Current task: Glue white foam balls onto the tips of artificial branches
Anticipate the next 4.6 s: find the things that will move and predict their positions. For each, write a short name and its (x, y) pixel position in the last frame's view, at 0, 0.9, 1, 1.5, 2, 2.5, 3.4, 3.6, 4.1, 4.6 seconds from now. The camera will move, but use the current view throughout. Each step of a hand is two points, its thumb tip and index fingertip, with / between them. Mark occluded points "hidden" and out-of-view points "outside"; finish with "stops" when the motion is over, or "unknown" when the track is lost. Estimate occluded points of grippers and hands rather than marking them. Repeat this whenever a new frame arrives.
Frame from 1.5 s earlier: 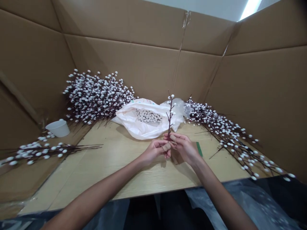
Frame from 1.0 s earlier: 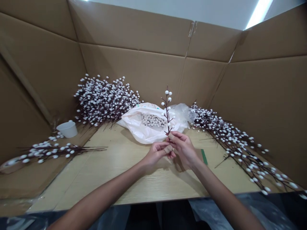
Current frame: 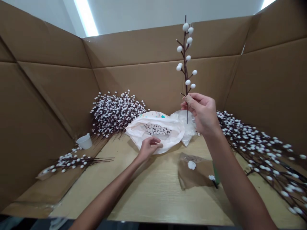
brown artificial branch with white berries: (186, 69) (188, 56) (181, 56) (177, 51) (167, 64) (157, 71) (152, 73) stops
white foam ball: hidden hidden hidden (171, 107) (169, 101) (170, 102) stops
left hand: (162, 144)/(161, 143) (161, 134)/(160, 133) (165, 136)/(163, 134) (170, 105)/(167, 101) (165, 100)/(163, 100) (167, 100)/(164, 99) (168, 103)/(165, 99) (168, 103)/(164, 100) (169, 103)/(166, 101) (169, 100)/(167, 101)
right hand: (183, 97)/(185, 99) (191, 92)/(191, 96) (188, 94)/(188, 98) (188, 97)/(187, 101) (181, 100)/(183, 106) (177, 105)/(178, 107) (176, 107)/(175, 107) (176, 107)/(175, 106) (176, 107)/(173, 106) (175, 107)/(172, 107)

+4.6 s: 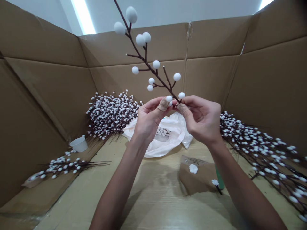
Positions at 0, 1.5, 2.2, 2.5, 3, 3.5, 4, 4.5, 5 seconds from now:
brown artificial branch with white berries: (152, 70) (154, 71) (136, 89) (134, 89) (123, 88) (123, 88) (134, 96) (149, 101) (158, 106)
white foam ball: (170, 103) (174, 104) (156, 114) (151, 115) (128, 117) (126, 124) hidden hidden hidden
white foam ball: hidden hidden hidden hidden hidden hidden (159, 119) (177, 97) (175, 105)
left hand: (169, 98)/(167, 100) (175, 103)/(171, 102) (152, 95)/(152, 97) (149, 95)/(148, 96) (135, 98)/(134, 98) (137, 103)/(137, 104) (145, 106)/(143, 106) (160, 114)/(158, 114) (167, 121)/(166, 121)
right hand: (177, 107)/(173, 106) (178, 106)/(175, 106) (163, 117)/(160, 117) (158, 120)/(156, 118) (156, 140)/(158, 142) (153, 135)/(152, 136) (159, 120)/(157, 116) (178, 99)/(178, 94) (180, 109)/(172, 102)

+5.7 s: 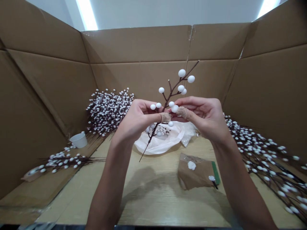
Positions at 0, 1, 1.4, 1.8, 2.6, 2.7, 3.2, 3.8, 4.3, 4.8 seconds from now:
brown artificial branch with white berries: (166, 105) (164, 108) (163, 106) (176, 106) (191, 101) (191, 101) (191, 100) (189, 104) (189, 106) (186, 105)
white foam ball: hidden hidden hidden hidden hidden hidden hidden (174, 117) (170, 99) (171, 98)
left hand: (173, 117)/(167, 120) (172, 117)/(167, 119) (174, 115)/(171, 116) (182, 115)/(179, 120) (156, 135)/(154, 137) (157, 136)/(157, 136) (157, 131)/(158, 129) (175, 119)/(172, 113) (168, 99)/(169, 96) (169, 98)/(170, 96)
right hand: (176, 111)/(173, 106) (171, 113)/(170, 108) (176, 109)/(171, 104) (180, 98)/(179, 98) (192, 91)/(189, 94) (192, 91)/(187, 94) (189, 90)/(184, 94) (187, 98)/(186, 101) (183, 102)/(184, 104) (181, 103)/(183, 105)

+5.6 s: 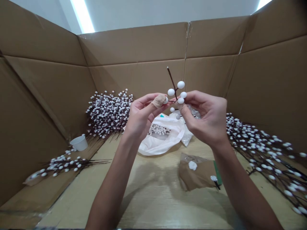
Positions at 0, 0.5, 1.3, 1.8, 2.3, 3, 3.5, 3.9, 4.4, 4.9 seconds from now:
brown artificial branch with white berries: (178, 106) (180, 106) (179, 106) (180, 107) (180, 106) (167, 110) (161, 112) (148, 125) (135, 125) (132, 126)
white foam ball: (166, 100) (167, 100) (169, 101) (171, 101) (170, 102) (158, 107) (151, 111) hidden hidden hidden
left hand: (164, 99)/(164, 99) (167, 98)/(166, 99) (170, 98)/(169, 99) (172, 99)/(170, 100) (172, 101)/(170, 100) (153, 94)/(157, 93) (160, 100)/(159, 99) (154, 98)/(153, 99) (142, 98)/(142, 99) (142, 98)/(142, 99)
right hand: (178, 105)/(174, 103) (179, 106)/(176, 103) (179, 108)/(175, 104) (180, 108)/(176, 105) (180, 108)/(175, 105) (167, 110)/(164, 110) (162, 117)/(157, 116) (160, 125)/(156, 112) unknown

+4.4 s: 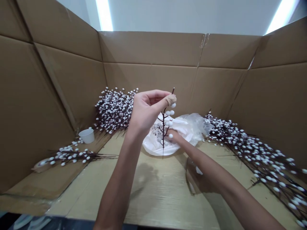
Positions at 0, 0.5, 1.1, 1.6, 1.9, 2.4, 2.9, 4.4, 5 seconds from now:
brown artificial branch with white berries: (164, 121) (164, 122) (179, 135) (183, 138) (181, 138) (179, 136) (177, 136) (153, 120) (133, 91)
white foam ball: hidden hidden (203, 104) (208, 105) (208, 105) (202, 108) (197, 108) (151, 76) (134, 70)
left hand: (175, 98)/(174, 98) (179, 97)/(177, 99) (198, 114)/(195, 115) (203, 118)/(200, 117) (202, 119)/(201, 117) (197, 118)/(200, 118) (191, 117)/(198, 117) (147, 83)/(143, 84) (33, 79)/(43, 93)

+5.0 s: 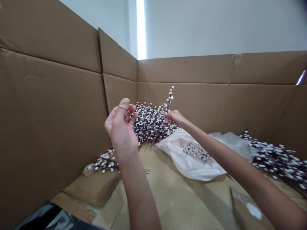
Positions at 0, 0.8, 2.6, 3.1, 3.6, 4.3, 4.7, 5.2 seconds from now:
brown artificial branch with white berries: (169, 105) (148, 120) hidden hidden hidden hidden hidden hidden
white plastic bag of foam balls: (191, 153) (191, 153) (192, 146) (193, 149) (194, 150) (201, 145) stops
left hand: (127, 99)/(127, 109) (117, 111)/(118, 115) (181, 130)/(177, 125) (177, 136)/(177, 130) (181, 138)/(177, 132) (212, 117)/(207, 113) (232, 127)/(227, 127) (232, 132)/(228, 133)
right hand: (164, 115)/(165, 119) (147, 123)/(149, 127) (198, 140)/(193, 137) unknown

